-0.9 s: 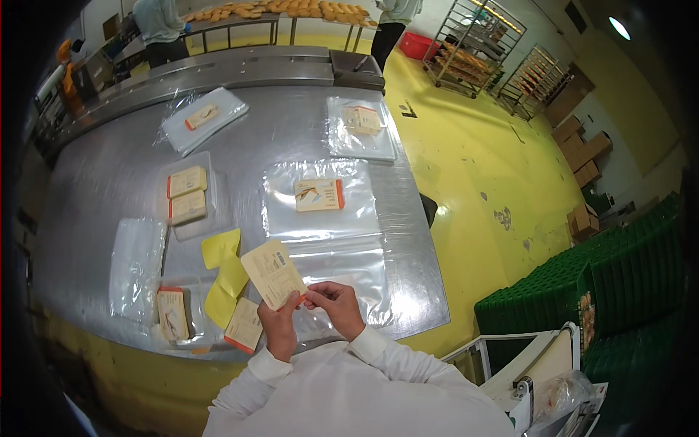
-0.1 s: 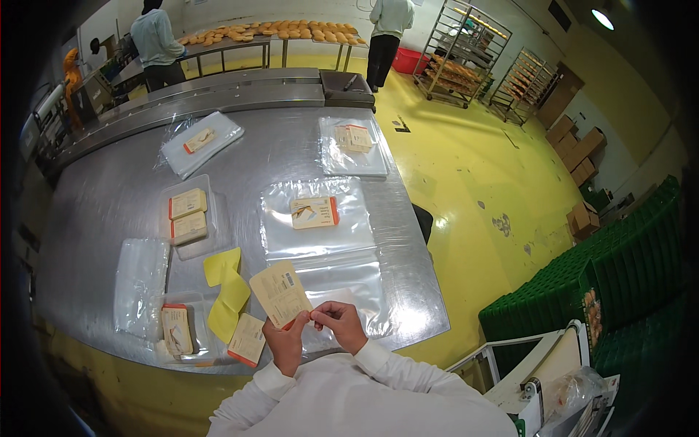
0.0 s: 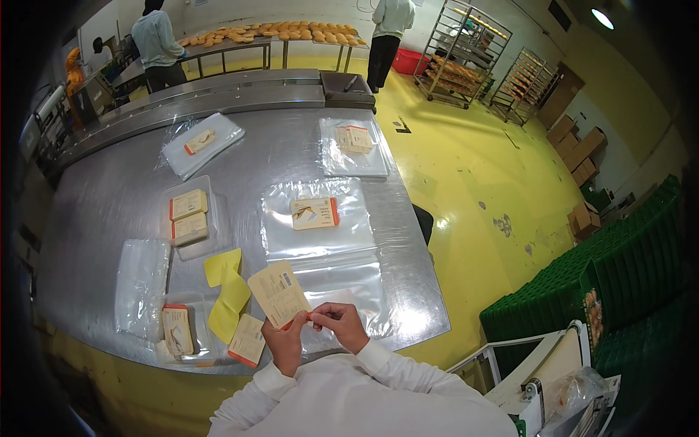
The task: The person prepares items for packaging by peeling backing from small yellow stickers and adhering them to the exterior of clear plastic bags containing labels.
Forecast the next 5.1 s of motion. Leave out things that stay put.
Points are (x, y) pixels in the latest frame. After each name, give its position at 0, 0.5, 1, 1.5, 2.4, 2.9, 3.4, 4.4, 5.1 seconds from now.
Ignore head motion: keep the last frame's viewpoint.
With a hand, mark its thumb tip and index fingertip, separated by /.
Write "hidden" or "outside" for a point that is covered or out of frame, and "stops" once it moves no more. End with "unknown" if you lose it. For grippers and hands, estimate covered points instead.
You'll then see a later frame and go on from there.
cream label sticker with orange stripe: (280, 294) (287, 297) (287, 297) (275, 291) (273, 300) (342, 305) (335, 306) stops
left hand: (304, 313)/(297, 308) (308, 315)/(301, 309) (306, 317)/(294, 306) (293, 317)/(286, 307) (249, 330)/(248, 326) (305, 326)/(298, 300) (306, 330)/(300, 301) (323, 325)/(325, 302) (301, 328)/(300, 304)
right hand: (314, 316)/(310, 315) (314, 316)/(313, 316) (314, 318)/(312, 317) (301, 316)/(302, 316) (296, 287)/(294, 288) (360, 295)/(359, 296) (354, 295)/(354, 296) (350, 314)/(341, 297) (361, 310)/(365, 310)

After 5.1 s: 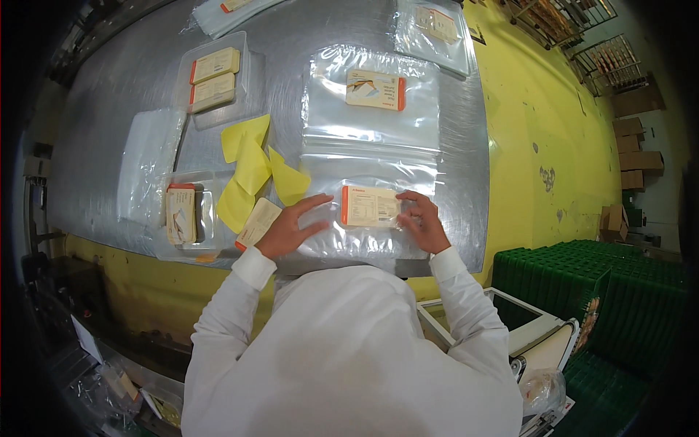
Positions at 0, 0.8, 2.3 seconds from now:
clear plastic bag: (368, 208) (375, 97) (371, 99)
left hand: (327, 227)/(332, 197) (309, 98)/(296, 75) (284, 238)/(264, 220)
right hand: (400, 218)/(404, 220) (437, 202)/(441, 197) (294, 222)/(287, 204)

